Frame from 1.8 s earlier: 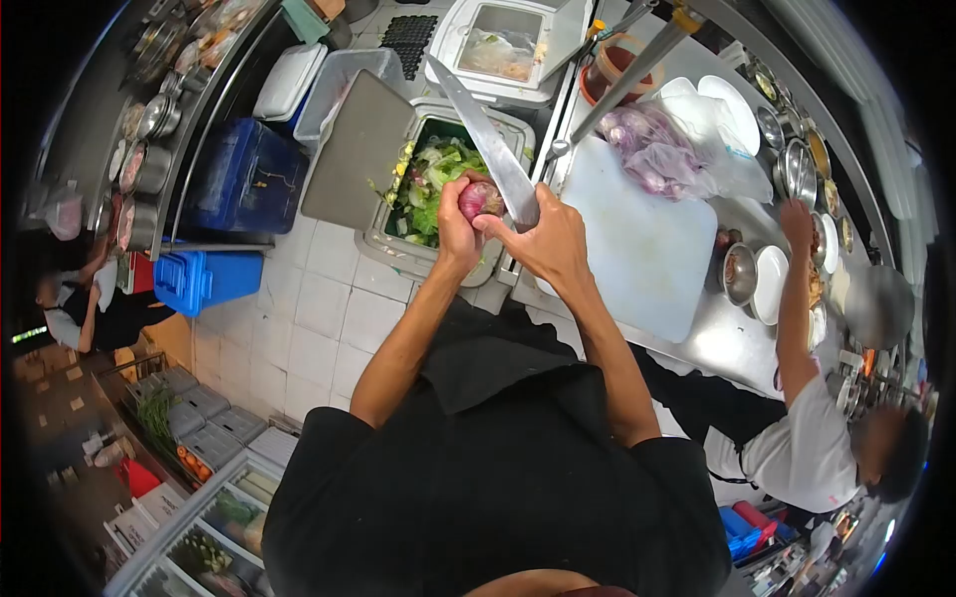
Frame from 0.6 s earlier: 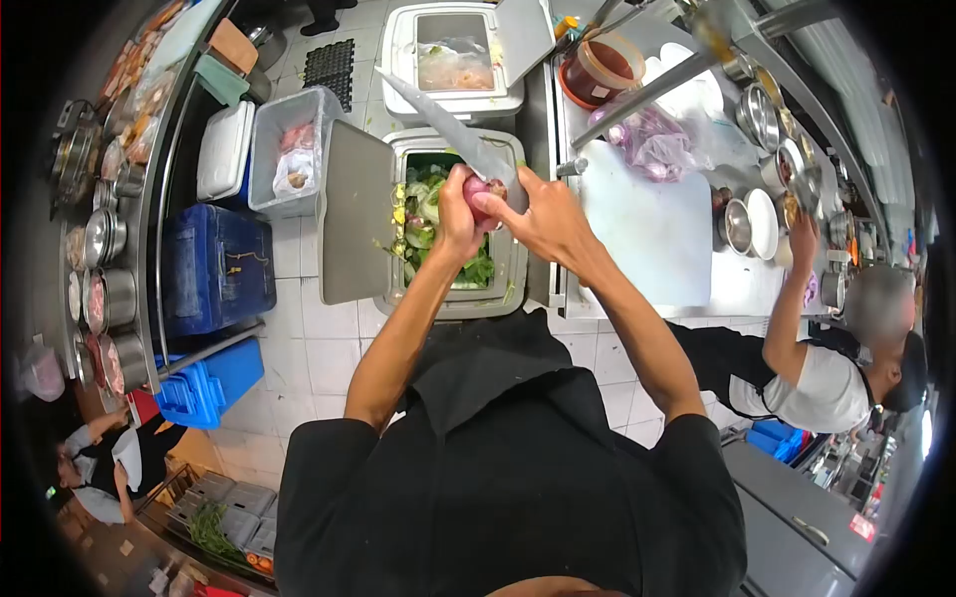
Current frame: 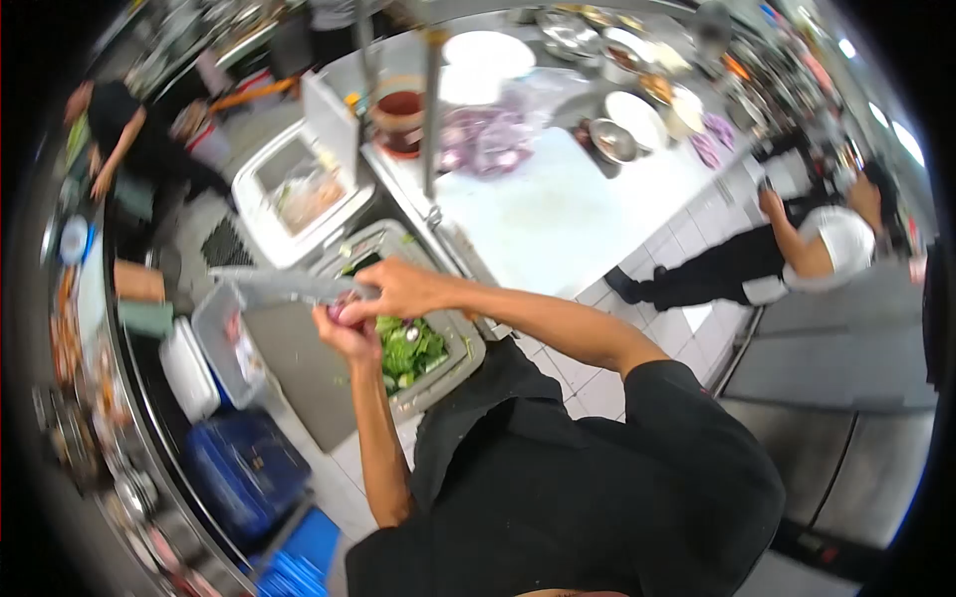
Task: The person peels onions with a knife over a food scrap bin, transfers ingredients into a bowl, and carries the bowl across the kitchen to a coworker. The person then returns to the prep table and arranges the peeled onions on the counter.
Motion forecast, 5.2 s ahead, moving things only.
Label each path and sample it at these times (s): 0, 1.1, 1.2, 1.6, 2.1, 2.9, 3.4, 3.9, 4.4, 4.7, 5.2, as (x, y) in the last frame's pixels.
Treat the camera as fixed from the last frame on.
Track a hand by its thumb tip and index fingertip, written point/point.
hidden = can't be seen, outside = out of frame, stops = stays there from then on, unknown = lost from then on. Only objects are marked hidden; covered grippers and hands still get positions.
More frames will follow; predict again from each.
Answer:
large knife with orange handle: (321, 287) (386, 292) (386, 271) (368, 291) (357, 304) (342, 280) (340, 268) (325, 278) (350, 255) (346, 246) (316, 277)
purple red onion: (344, 309) (376, 295) (359, 303) (347, 350) (356, 327) (357, 301) (357, 287) (345, 293) (327, 304) (328, 310) (319, 325)
left hand: (315, 296)/(340, 297) (344, 278)/(362, 267) (331, 295)/(355, 286) (323, 339)/(347, 329) (328, 322)/(350, 315) (336, 282)/(358, 295) (334, 273)/(354, 278) (321, 280)/(339, 280) (293, 309)/(330, 277) (297, 308)/(326, 292) (286, 331)/(309, 302)
right hand: (349, 316)/(375, 296) (398, 318)/(427, 299) (397, 308)/(427, 294) (368, 320)/(402, 300) (352, 340)/(394, 302) (350, 313)/(386, 277) (348, 298)/(375, 281) (343, 297)/(371, 273) (371, 262)/(392, 270) (352, 274)/(383, 274) (322, 302)/(339, 301)

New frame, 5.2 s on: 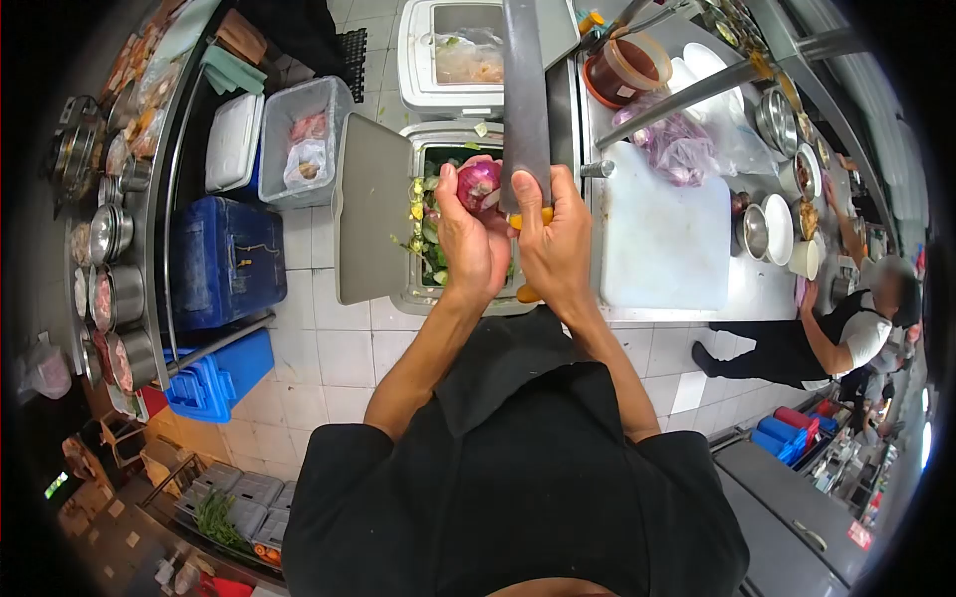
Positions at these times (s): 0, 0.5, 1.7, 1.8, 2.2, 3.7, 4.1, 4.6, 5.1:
large knife with orange handle: (526, 142) (536, 143) (538, 152) (537, 152) (536, 154) (504, 145) (479, 159) (513, 145) (505, 151)
purple red onion: (480, 185) (493, 187) (491, 183) (489, 183) (489, 182) (482, 192) (463, 188) stops
left hand: (440, 164)/(485, 156) (453, 166)/(494, 161) (469, 169)/(484, 154) (468, 170)/(484, 153) (476, 172)/(484, 149) (496, 230)/(482, 152) (467, 214)/(462, 143) (403, 164)/(462, 135) (427, 171)/(457, 134)
right hand: (518, 170)/(525, 181) (526, 171)/(535, 185) (510, 197)/(528, 193) (509, 198)/(529, 193) (513, 193)/(535, 181) (503, 197)/(541, 182) (509, 208)/(524, 201) (504, 176)/(514, 166) (501, 183)/(516, 178)

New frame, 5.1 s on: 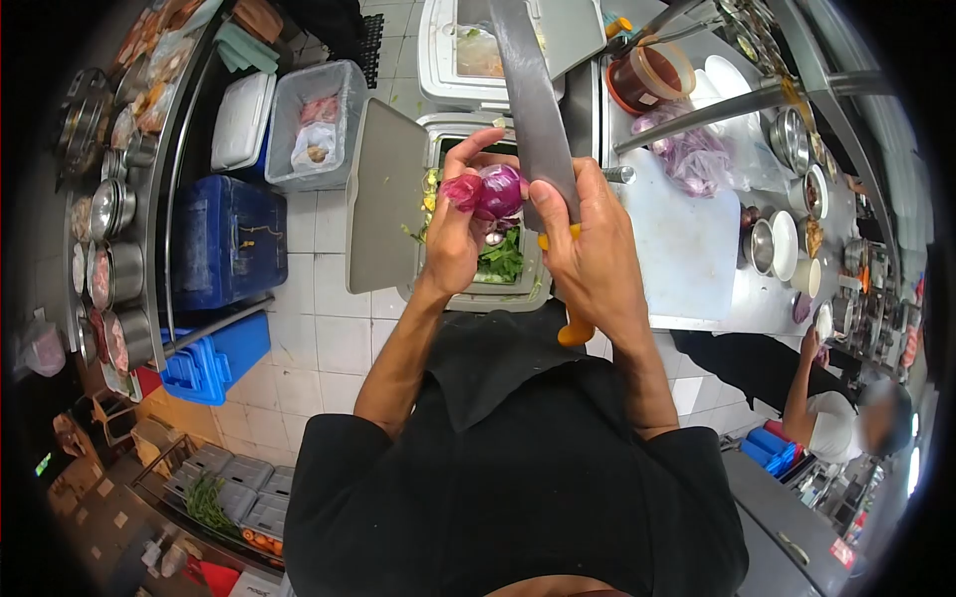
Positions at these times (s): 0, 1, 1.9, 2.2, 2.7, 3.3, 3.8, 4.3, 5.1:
large knife with orange handle: (545, 154) (544, 163) (537, 167) (534, 166) (538, 162) (522, 165) (496, 167) (538, 156) (492, 171)
purple red onion: (497, 191) (502, 202) (496, 194) (494, 194) (498, 190) (491, 190) (476, 193) (488, 194) (481, 208)
left hand: (467, 167)/(494, 130) (496, 180)/(504, 134) (477, 178)/(467, 129) (483, 181)/(464, 130) (483, 181)/(463, 132) (482, 185)/(467, 136) (434, 157)/(471, 144) (438, 159)/(495, 159) (463, 159)/(485, 155)
right hand: (540, 186)/(553, 182) (542, 184)/(566, 201) (501, 214)/(538, 196) (506, 207)/(542, 199) (510, 204)/(548, 198) (510, 204)/(544, 206) (497, 212)/(534, 206) (487, 233)/(552, 180) (501, 228)/(520, 203)

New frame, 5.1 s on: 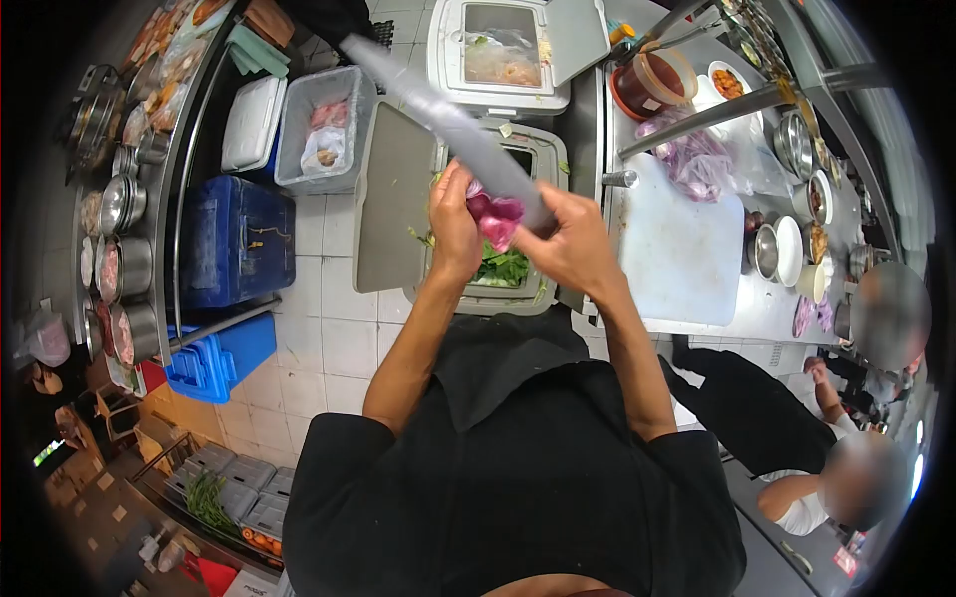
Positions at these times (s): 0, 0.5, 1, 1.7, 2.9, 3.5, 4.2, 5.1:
large knife with orange handle: (493, 167) (540, 142) (529, 159) (531, 164) (565, 232) (686, 266) stops
purple red onion: (484, 206) (487, 192) (490, 198) (496, 195) (395, 187) (734, 242) (768, 235) (734, 268)
steel bowl of dark brown food: (819, 197) (819, 197) (819, 197) (819, 197) (819, 197) (819, 197) (815, 206) (776, 126)
left hand: (467, 159)/(488, 155) (495, 164)/(503, 158) (465, 150)/(495, 162) (476, 165)/(496, 183) (374, 185)/(397, 172) (745, 229)/(737, 225) (777, 224)/(769, 223) (742, 262)/(733, 249)
right hand: (503, 224)/(522, 202) (500, 215)/(517, 168) (502, 226)/(521, 194) (501, 221)/(508, 184) (569, 233)/(581, 222) (802, 231)/(797, 227) (808, 209)/(805, 202) (769, 98)/(758, 91)

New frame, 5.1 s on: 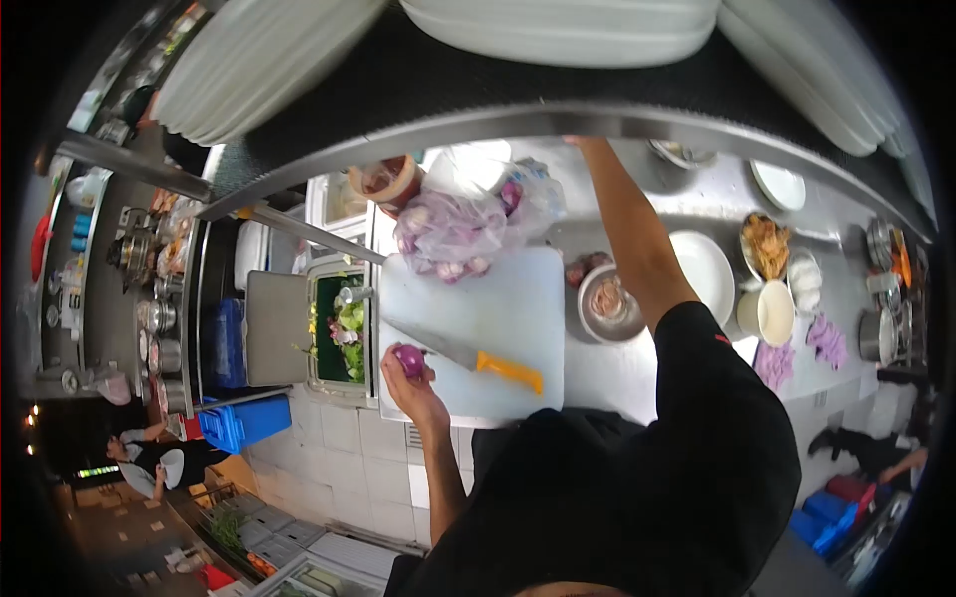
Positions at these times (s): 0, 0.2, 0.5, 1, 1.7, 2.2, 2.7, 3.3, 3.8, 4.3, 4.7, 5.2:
large knife with orange handle: (466, 355) (466, 355) (466, 355) (466, 355) (466, 355) (466, 355) (466, 355) (440, 357) (277, 346) (270, 339) (258, 343) (247, 327)
purple red onion: (408, 360) (422, 338) (520, 301) (577, 316) (494, 193) (508, 196) (508, 196) (508, 196) hidden hidden hidden hidden
brown-skinned red onion: (596, 263) (596, 263) (596, 263) (596, 263) (594, 259) (592, 256) (482, 336) (288, 380) (261, 367) (250, 361) (256, 363) (236, 357)
steel bowl of dark brown food: (603, 116) (571, 103) (525, 88) (525, 88) (525, 88) (525, 88) (525, 88) (525, 88) (525, 88) hidden hidden hidden
left hand: (385, 355)/(397, 340) (401, 329)/(415, 318) (518, 283)/(523, 283) (569, 303)/(585, 298) (434, 236)/(417, 223) (429, 248)/(413, 237) (468, 305)/(490, 302) (284, 358)/(302, 355) (263, 354)/(271, 350) (256, 341)/(262, 342) (266, 335)/(273, 348) (240, 337)/(252, 338)
right hand: (562, 89)/(555, 90) (595, 209)/(574, 195) (460, 520)/(457, 506) (608, 398)/(608, 356) (484, 200)/(496, 174) (584, 255)/(590, 239) (519, 271)/(521, 264) (425, 366)/(447, 369) (263, 378)/(300, 364) (257, 369)/(295, 354) (254, 373)/(278, 343) (248, 348)/(268, 342)

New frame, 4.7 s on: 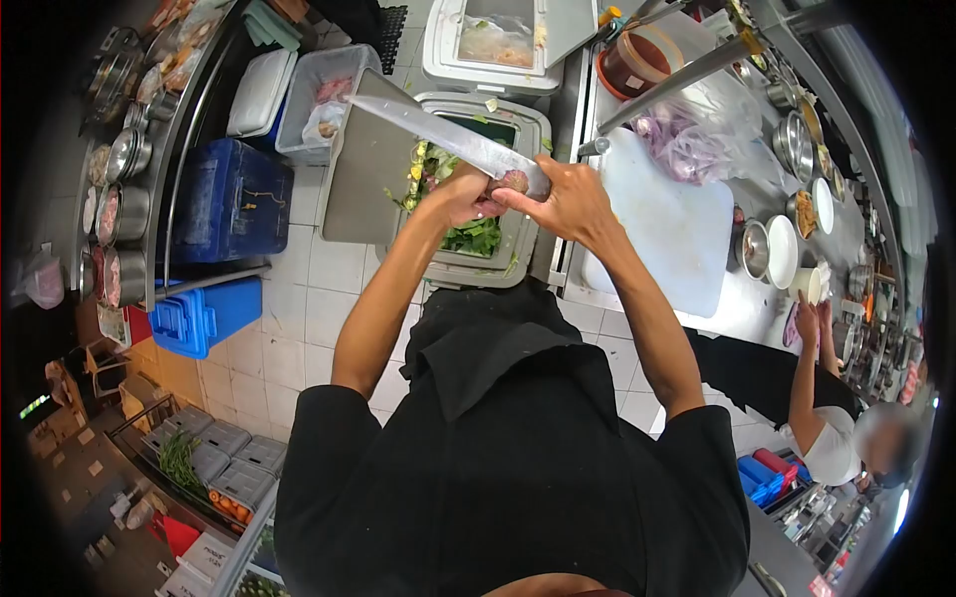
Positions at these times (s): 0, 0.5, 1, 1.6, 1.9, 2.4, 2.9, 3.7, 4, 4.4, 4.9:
large knife with orange handle: (485, 155) (478, 123) (462, 172) (519, 113) (508, 130) (466, 125) (473, 113) (466, 99) (463, 88) (443, 107) (518, 102)
brown-skinned red onion: (505, 185) (477, 163) (465, 151) (447, 176) (441, 170) (450, 162) (470, 148) (474, 144) (468, 132) (470, 138) (427, 122)
left hand: (505, 148)/(520, 171) (458, 134)/(479, 143) (428, 132)/(476, 142) (477, 183)/(453, 149) (480, 180)/(450, 145) (406, 132)/(457, 138) (445, 121)/(471, 130) (456, 97)/(494, 111) (447, 92)/(482, 103) (434, 103)/(463, 111) (378, 112)/(433, 101)
right hand: (498, 201)/(537, 167) (486, 157)/(538, 159) (476, 205)/(518, 193) (511, 128)/(533, 152) (475, 164)/(484, 149) (454, 186)/(501, 140) (460, 167)/(522, 143) (473, 147)/(503, 130) (467, 136)/(491, 120) (491, 135)/(517, 123) (515, 143)/(538, 146)

